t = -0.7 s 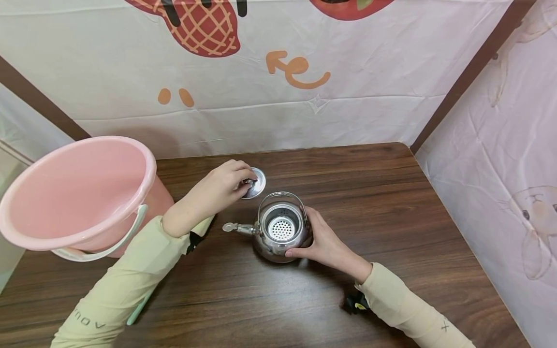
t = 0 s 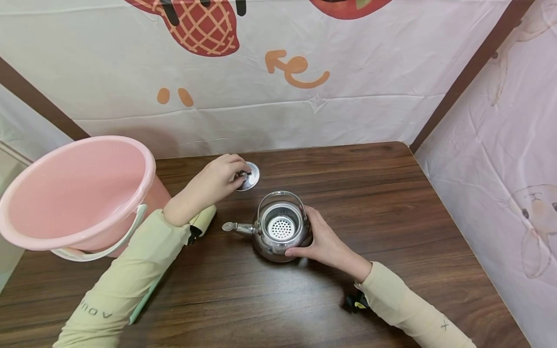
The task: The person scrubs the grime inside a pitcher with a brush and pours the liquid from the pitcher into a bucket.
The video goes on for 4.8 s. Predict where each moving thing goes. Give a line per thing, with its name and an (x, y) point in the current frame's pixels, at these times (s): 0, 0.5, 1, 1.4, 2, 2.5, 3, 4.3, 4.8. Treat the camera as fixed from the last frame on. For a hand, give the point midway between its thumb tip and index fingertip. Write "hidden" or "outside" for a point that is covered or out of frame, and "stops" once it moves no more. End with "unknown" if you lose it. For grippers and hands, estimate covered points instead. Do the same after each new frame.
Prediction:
round steel kettle lid: (247, 176) (243, 174) (239, 173) (235, 175) (236, 179) (238, 180) (239, 183) (239, 186) (238, 188)
left hand: (236, 175) (232, 172) (228, 171) (225, 172) (226, 175) (228, 176) (229, 178) (229, 183) (229, 176)

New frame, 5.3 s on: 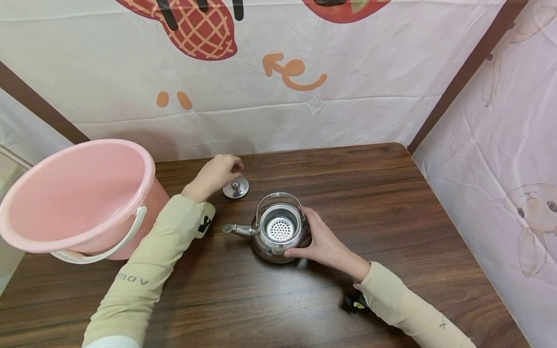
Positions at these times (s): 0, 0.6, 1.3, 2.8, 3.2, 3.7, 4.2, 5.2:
left hand: (230, 172) (239, 172) (246, 180) (263, 215) (266, 225) (268, 235) (267, 244) (266, 248)

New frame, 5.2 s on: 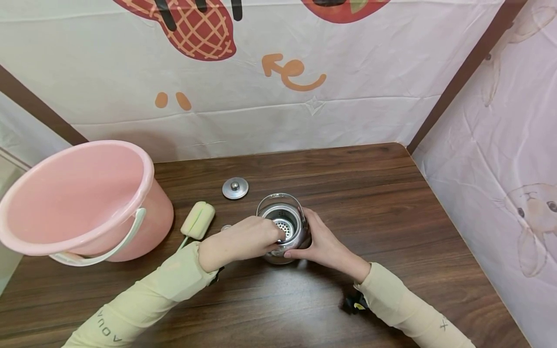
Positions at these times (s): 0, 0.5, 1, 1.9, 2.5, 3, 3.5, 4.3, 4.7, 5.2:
perforated steel strainer cup: (284, 225) (284, 225) (284, 225) (283, 224) (283, 221) (283, 219) (283, 214) (281, 200) (281, 194) (281, 185)
left hand: (265, 249) (266, 245) (263, 242) (261, 242) (262, 238) (263, 235) (261, 230) (259, 218) (260, 211) (259, 202)

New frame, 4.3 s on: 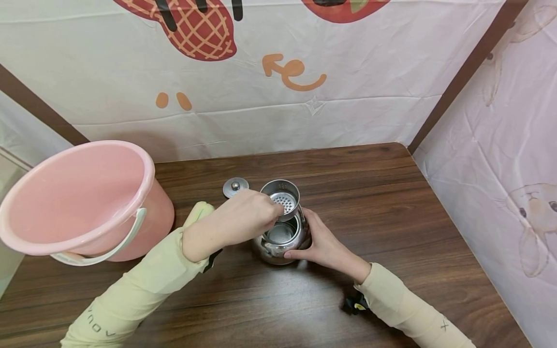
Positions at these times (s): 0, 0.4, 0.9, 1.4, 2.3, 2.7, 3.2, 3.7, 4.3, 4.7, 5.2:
perforated steel strainer cup: (281, 200) (281, 193) (281, 185) (281, 177) (275, 167) (274, 164) (270, 164) (267, 163) (265, 166) (265, 170) (264, 174)
left hand: (259, 218) (260, 211) (260, 202) (258, 194) (254, 179) (251, 175) (249, 175) (247, 174) (245, 178) (245, 181) (246, 184)

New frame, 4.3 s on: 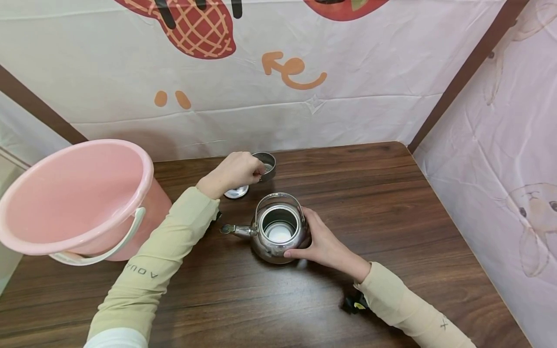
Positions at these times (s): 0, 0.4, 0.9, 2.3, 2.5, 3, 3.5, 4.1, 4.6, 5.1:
perforated steel strainer cup: (265, 165) (264, 169) (264, 174) (264, 177) stops
left hand: (244, 177) (244, 180) (246, 184) (247, 186) (247, 188) (248, 188) (246, 184) (241, 183) (234, 185) (226, 189)

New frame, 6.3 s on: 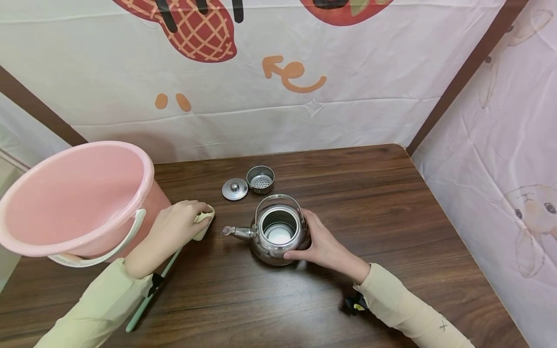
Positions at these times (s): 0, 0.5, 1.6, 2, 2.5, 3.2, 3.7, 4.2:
left hand: (200, 214) (189, 224) (171, 243) (167, 251) (163, 260) (158, 274) (153, 271) (145, 260)

